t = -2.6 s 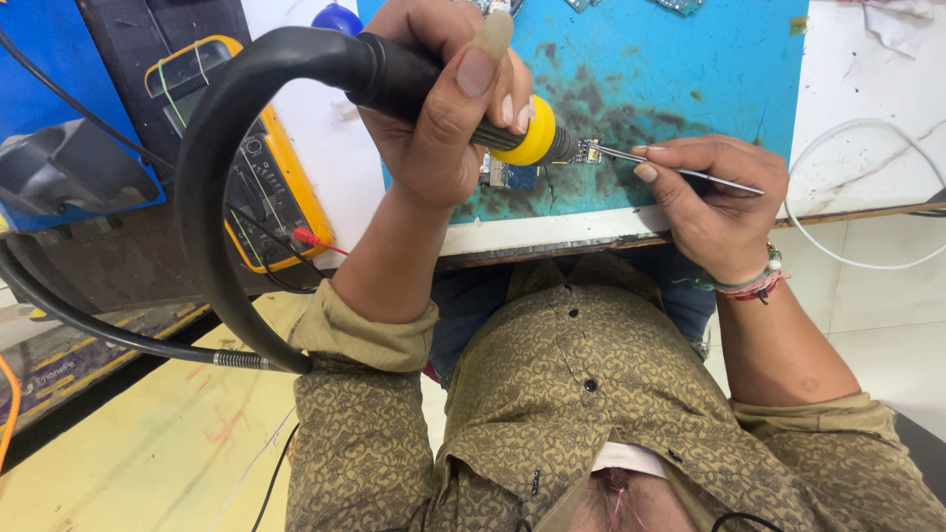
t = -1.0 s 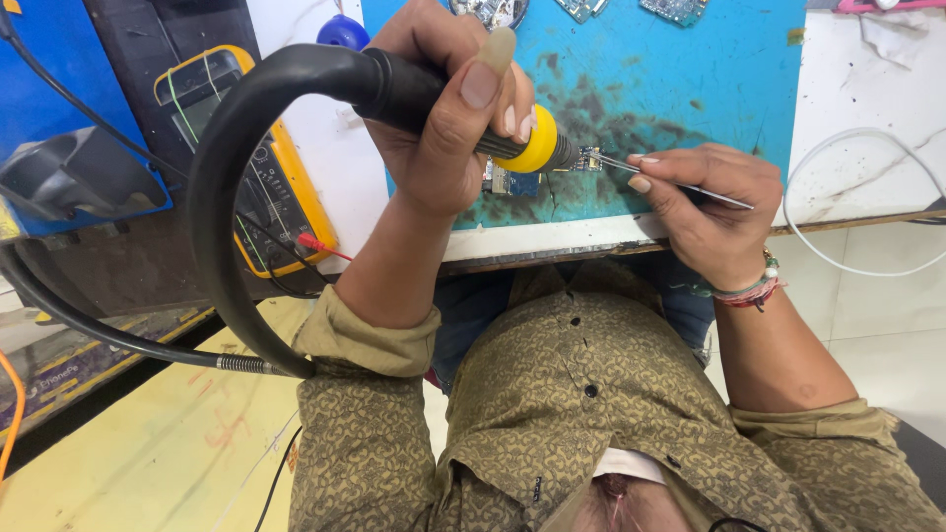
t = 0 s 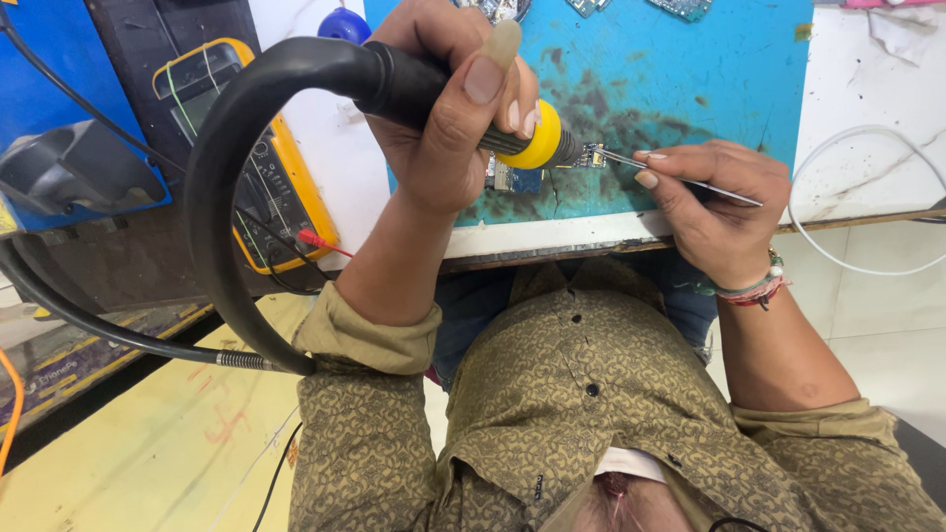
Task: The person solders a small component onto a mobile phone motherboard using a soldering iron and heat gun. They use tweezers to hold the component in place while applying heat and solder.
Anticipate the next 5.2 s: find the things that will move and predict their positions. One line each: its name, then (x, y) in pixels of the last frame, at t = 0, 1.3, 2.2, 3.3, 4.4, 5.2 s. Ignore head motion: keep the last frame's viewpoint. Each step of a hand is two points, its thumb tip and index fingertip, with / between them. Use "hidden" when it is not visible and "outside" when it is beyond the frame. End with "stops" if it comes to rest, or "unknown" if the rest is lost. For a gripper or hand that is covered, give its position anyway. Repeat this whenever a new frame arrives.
black hot air gun with yellow collar: (494, 130) (496, 130) (495, 126) (493, 126) (482, 126) (158, 294)
left hand: (488, 62)/(476, 75) (490, 65)/(482, 75) (486, 63)/(474, 74) (477, 63)/(469, 74) (451, 68)/(450, 72) (97, 473)/(120, 365)

